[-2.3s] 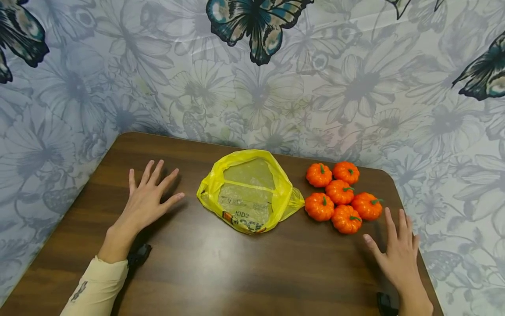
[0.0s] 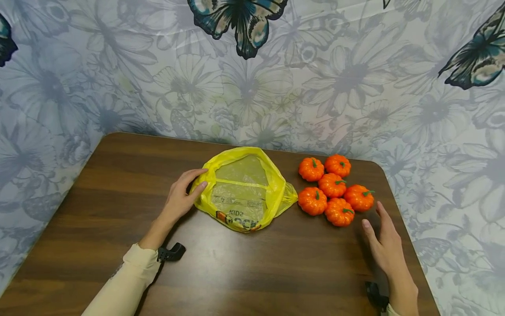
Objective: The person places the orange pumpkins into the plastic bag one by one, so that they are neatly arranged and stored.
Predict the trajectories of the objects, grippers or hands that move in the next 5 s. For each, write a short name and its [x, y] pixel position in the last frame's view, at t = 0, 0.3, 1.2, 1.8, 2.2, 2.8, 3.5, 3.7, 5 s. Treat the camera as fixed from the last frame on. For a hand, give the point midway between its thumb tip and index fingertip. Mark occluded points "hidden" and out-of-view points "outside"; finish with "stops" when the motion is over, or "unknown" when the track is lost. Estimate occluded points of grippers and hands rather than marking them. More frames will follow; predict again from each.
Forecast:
small orange pumpkin: [359, 198] [359, 198] [359, 198] [359, 198] [359, 198] [358, 198] [367, 197] [368, 192] [309, 168]
right hand: [374, 212] [375, 203] [362, 197] [363, 200] [364, 200] [363, 202] [372, 198] [373, 193] [311, 169]

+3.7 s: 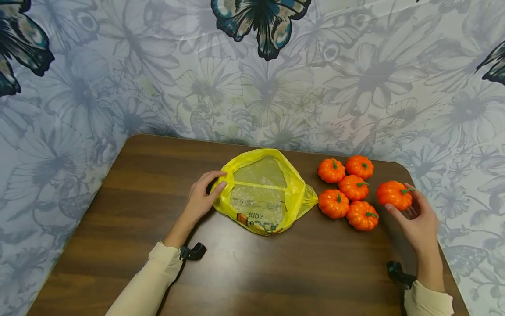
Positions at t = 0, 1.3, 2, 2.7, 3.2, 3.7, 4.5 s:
small orange pumpkin: [394, 196] [332, 171] [303, 157] [275, 146] [256, 160] [248, 170] [245, 172]
right hand: [398, 196] [333, 171] [304, 156] [275, 145] [254, 160] [246, 170] [243, 170]

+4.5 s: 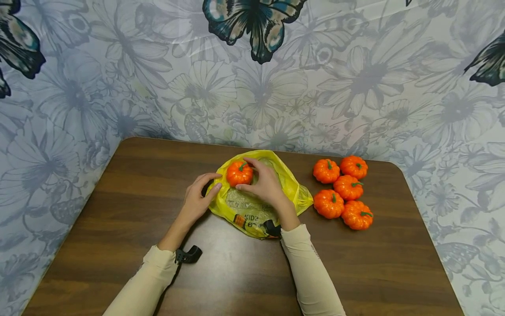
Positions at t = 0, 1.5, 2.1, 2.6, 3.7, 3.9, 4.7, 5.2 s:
right hand: [239, 173] [275, 174] [302, 184] [331, 194] [361, 207] [361, 210] [359, 215] [365, 211]

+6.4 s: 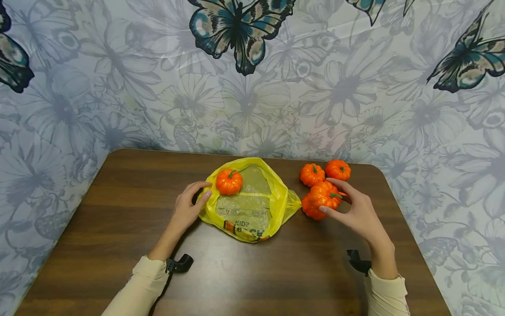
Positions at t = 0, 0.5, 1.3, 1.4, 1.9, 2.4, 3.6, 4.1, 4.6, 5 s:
small orange pumpkin: [324, 197] [309, 189] [272, 196] [267, 197] [253, 196] [242, 198] [228, 210] stops
right hand: [324, 195] [309, 189] [269, 195] [265, 196] [249, 195] [238, 197] [231, 210] [237, 213] [238, 209] [244, 206]

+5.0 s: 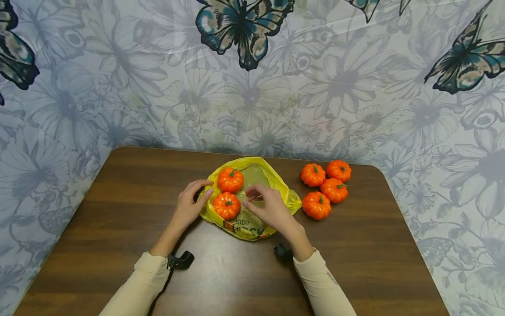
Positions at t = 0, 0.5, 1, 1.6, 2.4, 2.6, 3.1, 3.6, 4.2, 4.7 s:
small orange pumpkin: [316, 205] [316, 205] [316, 205] [316, 205] [312, 202] [312, 202] [311, 203] [313, 203] [311, 198] [298, 193]
right hand: [244, 199] [267, 200] [299, 194] [326, 194] [313, 203] [312, 203] [309, 203] [312, 202] [309, 198] [296, 193]

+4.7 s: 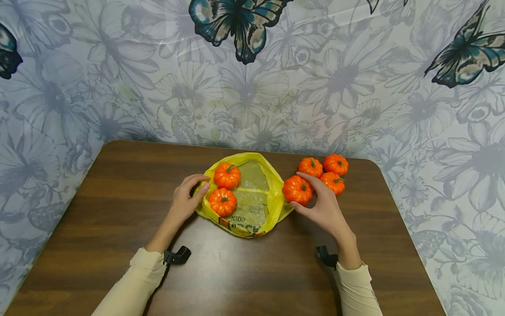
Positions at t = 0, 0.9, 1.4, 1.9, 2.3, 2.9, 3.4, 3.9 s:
small orange pumpkin: [297, 190] [264, 184] [254, 199] [250, 207] [251, 209] [246, 215] stops
right hand: [295, 190] [259, 184] [249, 199] [244, 207] [246, 208] [243, 212] [241, 212] [253, 198]

